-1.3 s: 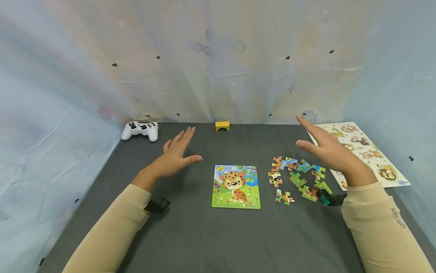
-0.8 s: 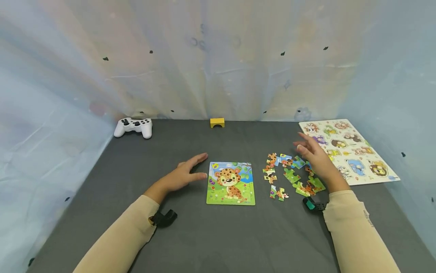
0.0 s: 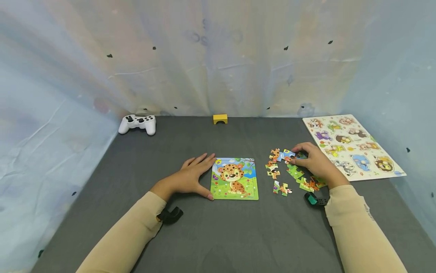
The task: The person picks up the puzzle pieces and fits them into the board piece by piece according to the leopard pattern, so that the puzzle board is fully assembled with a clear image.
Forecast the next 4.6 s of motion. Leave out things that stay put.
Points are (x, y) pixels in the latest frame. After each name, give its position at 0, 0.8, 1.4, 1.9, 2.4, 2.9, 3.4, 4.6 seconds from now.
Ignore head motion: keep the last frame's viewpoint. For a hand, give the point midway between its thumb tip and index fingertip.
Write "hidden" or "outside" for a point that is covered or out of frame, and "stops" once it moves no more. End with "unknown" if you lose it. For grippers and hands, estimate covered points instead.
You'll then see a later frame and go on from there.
blue puzzle piece with yellow sun: (288, 155) (275, 150) (230, 167) (221, 163) stops
right hand: (288, 156) (275, 148) (232, 164) (225, 177) (216, 179) (217, 176) (230, 162) (289, 129)

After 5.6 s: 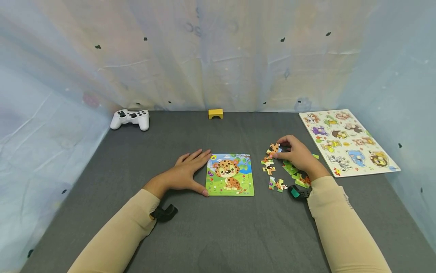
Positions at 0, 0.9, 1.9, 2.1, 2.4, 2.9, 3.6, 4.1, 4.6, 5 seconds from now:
leopard forehead puzzle piece: (274, 149) (273, 143) (241, 156) (233, 161) (228, 161) stops
right hand: (272, 149) (274, 140) (240, 154) (232, 158) (228, 156) (227, 156) (221, 175) (219, 175) (219, 172) (234, 161)

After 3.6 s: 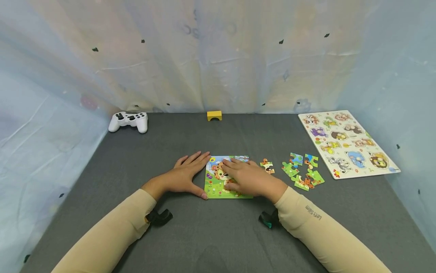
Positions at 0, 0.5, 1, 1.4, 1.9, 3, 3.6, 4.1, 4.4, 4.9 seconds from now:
right hand: (220, 177) (218, 178) (217, 175) (232, 164) (271, 152) (308, 142) (294, 158) (292, 162) (290, 161) (291, 155)

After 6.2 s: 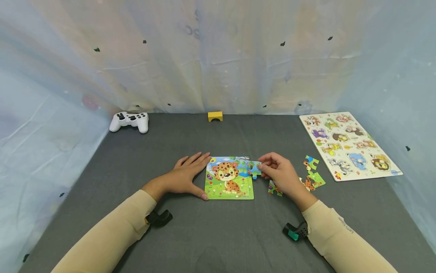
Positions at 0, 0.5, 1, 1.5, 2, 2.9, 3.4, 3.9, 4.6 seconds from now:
blue puzzle piece with green treetop: (255, 168) (242, 163) stops
right hand: (256, 164) (243, 159) (243, 160) (235, 175) (235, 177) (235, 176) (244, 171) (271, 152) (288, 145)

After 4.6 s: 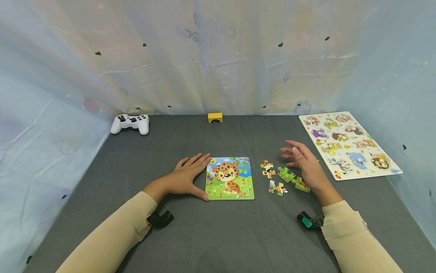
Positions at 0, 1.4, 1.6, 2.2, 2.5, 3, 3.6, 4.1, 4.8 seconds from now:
leopard face puzzle piece: (268, 169) (270, 159) (266, 160) (264, 165) (257, 170) (239, 173) (231, 174) (229, 175) (227, 176)
right hand: (287, 145) (271, 161) (271, 164) (259, 164) (252, 163) (236, 170) (231, 170) (230, 172) (226, 186)

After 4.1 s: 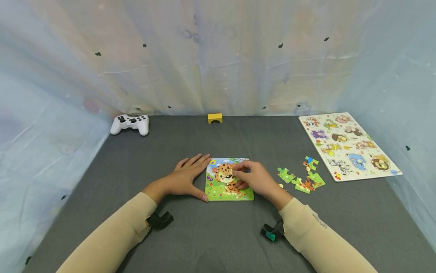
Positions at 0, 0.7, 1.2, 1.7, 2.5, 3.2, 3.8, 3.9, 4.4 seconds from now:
right hand: (230, 173) (225, 186) (225, 186) (228, 182) (273, 159) (313, 142) (304, 155) (303, 158) (301, 161)

